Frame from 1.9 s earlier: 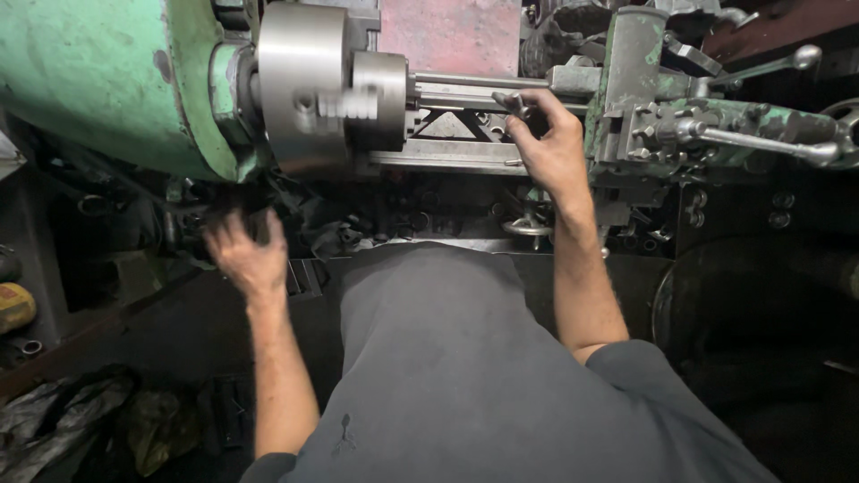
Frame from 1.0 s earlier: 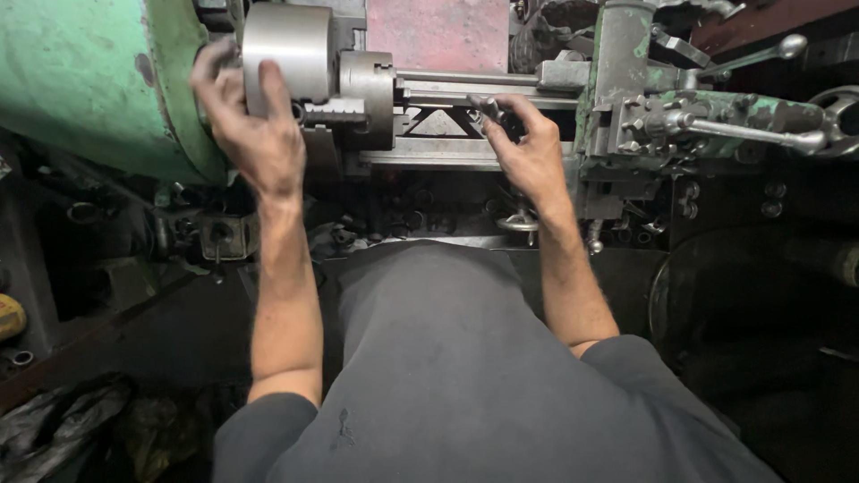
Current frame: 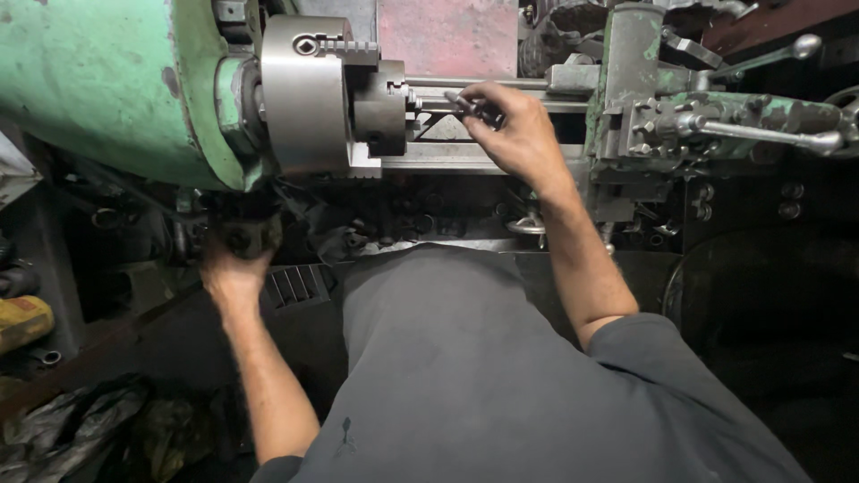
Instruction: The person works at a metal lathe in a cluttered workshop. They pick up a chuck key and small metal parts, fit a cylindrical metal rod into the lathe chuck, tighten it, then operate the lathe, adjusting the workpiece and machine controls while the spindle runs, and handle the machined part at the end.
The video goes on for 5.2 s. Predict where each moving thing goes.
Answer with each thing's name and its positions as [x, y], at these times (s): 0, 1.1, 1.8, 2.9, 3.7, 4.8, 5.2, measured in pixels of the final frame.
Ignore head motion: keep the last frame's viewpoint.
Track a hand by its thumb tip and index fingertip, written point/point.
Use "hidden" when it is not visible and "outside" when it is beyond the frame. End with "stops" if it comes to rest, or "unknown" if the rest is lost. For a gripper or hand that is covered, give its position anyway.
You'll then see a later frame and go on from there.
T-handle chuck key: [470, 107] [545, 114] [517, 63] [515, 102] [495, 121] [530, 99] [486, 214]
left hand: [271, 243]/[216, 224] [281, 186]/[270, 176] [283, 181]/[276, 172] [270, 223]/[237, 209] [294, 184]/[274, 165] [278, 235]/[208, 229] [274, 220]/[234, 210]
right hand: [467, 121]/[467, 93] [528, 111]/[541, 108] [508, 72]/[513, 56] [503, 108]/[509, 94] [486, 129]/[491, 116] [513, 93]/[519, 91] [491, 191]/[484, 198]

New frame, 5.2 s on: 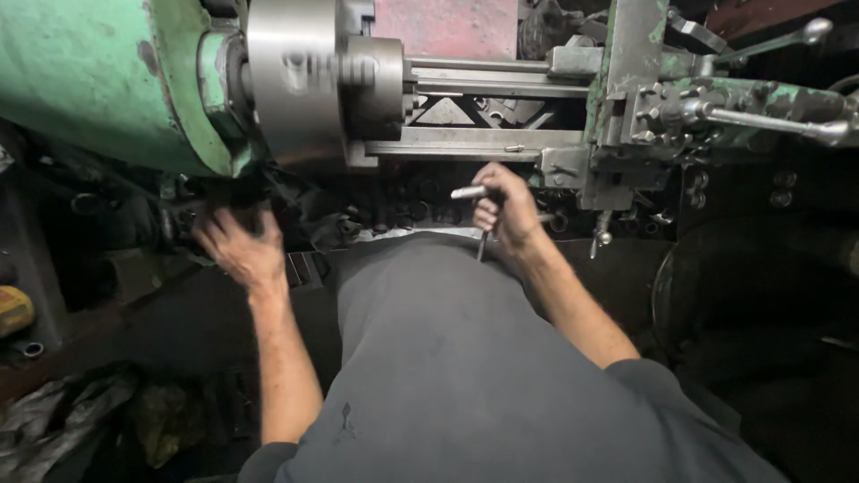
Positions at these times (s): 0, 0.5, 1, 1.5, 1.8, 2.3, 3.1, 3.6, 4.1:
T-handle chuck key: [483, 201] [476, 196] [502, 105] [481, 80] [502, 66] [529, 66] [522, 83] [525, 89] [523, 101]
left hand: [265, 207]/[223, 196] [267, 171]/[249, 157] [297, 174]/[277, 161] [262, 202]/[229, 194] [265, 233]/[196, 218] [259, 207]/[222, 197] [265, 219]/[200, 217] [257, 196]/[240, 185] [245, 167]/[237, 166]
right hand: [489, 178]/[481, 185] [474, 188]/[469, 190] [490, 112]/[485, 103] [473, 91]/[470, 67] [494, 77]/[497, 57] [522, 80]/[527, 62] [511, 94]/[516, 76] [513, 98]/[516, 82] [514, 110]/[520, 96]

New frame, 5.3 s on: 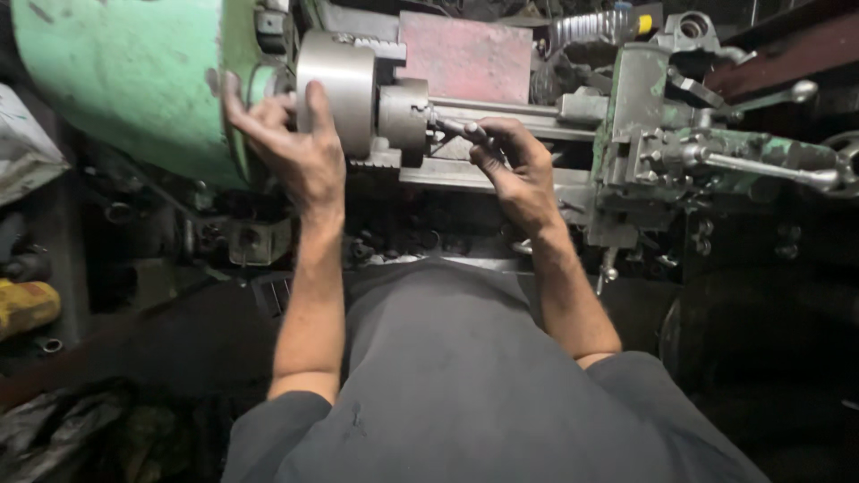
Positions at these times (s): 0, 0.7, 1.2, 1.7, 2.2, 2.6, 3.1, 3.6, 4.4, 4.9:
T-handle chuck key: [470, 131] [397, 147] [407, 136] [398, 187] [408, 197] [411, 199] [408, 207] [429, 252] [417, 258] [417, 258]
steel lathe chuck assembly: [352, 103] [353, 107] [350, 101] [351, 107] [352, 132] [351, 151] [350, 160] [354, 169] stops
left hand: [307, 89]/[233, 72] [324, 194]/[310, 197] [383, 158]/[391, 131] [381, 212]/[396, 185] [382, 213]/[401, 187] [383, 216]/[403, 186] [397, 216]/[402, 195] [420, 259]/[420, 246] [373, 242]/[365, 239] [368, 225]/[342, 213]
right hand: [470, 152]/[476, 129] [445, 151]/[403, 131] [444, 125]/[410, 104] [419, 215]/[403, 168] [438, 114]/[483, 58] [456, 123]/[480, 89] [434, 202]/[434, 195] [452, 231]/[456, 217] [471, 249]/[458, 235] [457, 263]/[459, 242]

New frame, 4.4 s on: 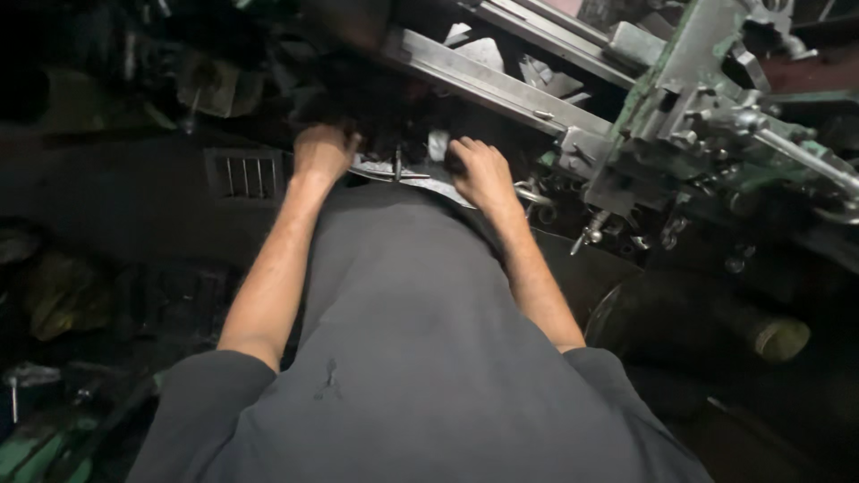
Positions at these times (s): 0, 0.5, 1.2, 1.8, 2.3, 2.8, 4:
short sandpaper piece: hidden hidden hidden hidden hidden [400, 167] [343, 147]
black rag: hidden [311, 90] [370, 130] [433, 151] [436, 161] hidden hidden
left hand: [355, 139]/[346, 132] [353, 116]/[327, 93] [359, 123]/[357, 114] [344, 102]/[333, 90] [331, 83]/[319, 67] [399, 163]/[395, 152] [328, 149]/[332, 146]
right hand: [461, 175]/[451, 154] [440, 187]/[447, 166] [417, 184]/[422, 131] [445, 184]/[449, 138] [436, 181]/[436, 159] [415, 173]/[413, 160] [375, 141]/[378, 102]

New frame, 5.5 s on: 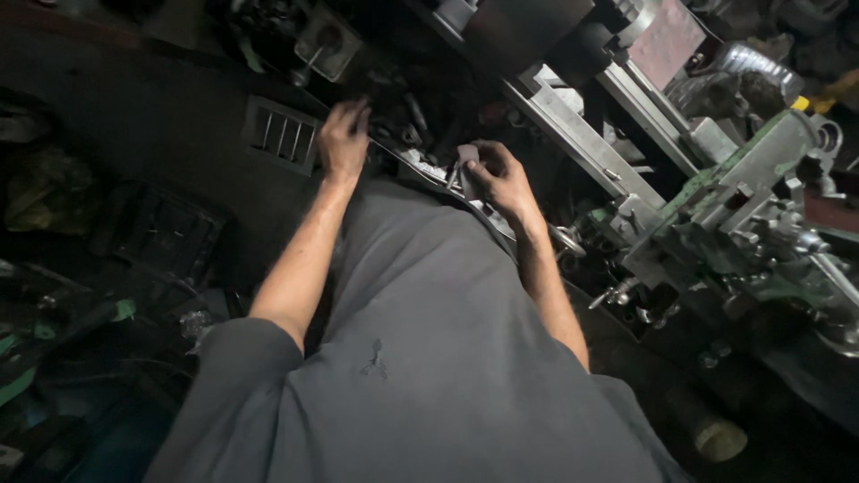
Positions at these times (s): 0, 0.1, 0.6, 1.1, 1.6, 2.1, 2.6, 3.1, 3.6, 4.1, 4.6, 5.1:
short sandpaper piece: [468, 164] [464, 162] [426, 125] hidden hidden hidden hidden hidden hidden hidden hidden hidden
long emery cloth strip: hidden hidden hidden [346, 112] [505, 158] [579, 176] [548, 159] [542, 155] [606, 110] [606, 125] [603, 113] [593, 114]
left hand: [364, 113]/[363, 103] [349, 111]/[352, 97] [244, 41]/[230, 28] [337, 95]/[347, 83] [466, 174]/[483, 145] [521, 165]/[529, 151] [527, 172]/[539, 156] [523, 157]/[536, 143] [337, 81]/outside [344, 75]/outside [337, 78]/[310, 3] [335, 72]/outside
right hand: [470, 163]/[474, 144] [465, 163]/[467, 144] [440, 138]/[454, 110] [460, 153]/[452, 140] [528, 143]/[506, 128] [567, 166]/[570, 134] [548, 172]/[572, 141] [549, 160]/[557, 140] [631, 110]/[646, 91] [625, 103]/[636, 90] [619, 104]/[630, 87] [618, 95]/[621, 78]

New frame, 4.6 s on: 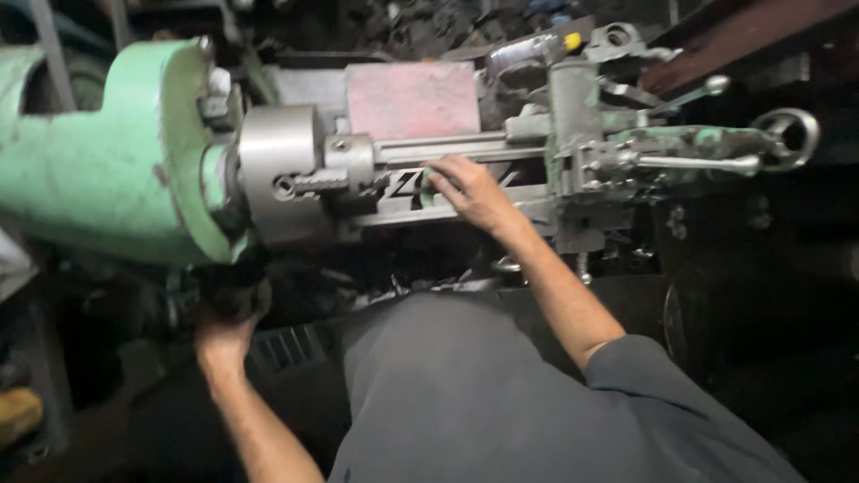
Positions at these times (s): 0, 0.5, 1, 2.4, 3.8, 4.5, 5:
left hand: [265, 308]/[213, 283] [261, 306]/[211, 279] [267, 288]/[214, 289] [267, 282]/[209, 287] [261, 277]/[208, 285] stops
right hand: [431, 179]/[427, 164] [425, 175]/[419, 162] [443, 172]/[438, 158] [425, 176]/[422, 162] [409, 173]/[408, 164] [416, 172]/[416, 163] [431, 170]/[430, 161]

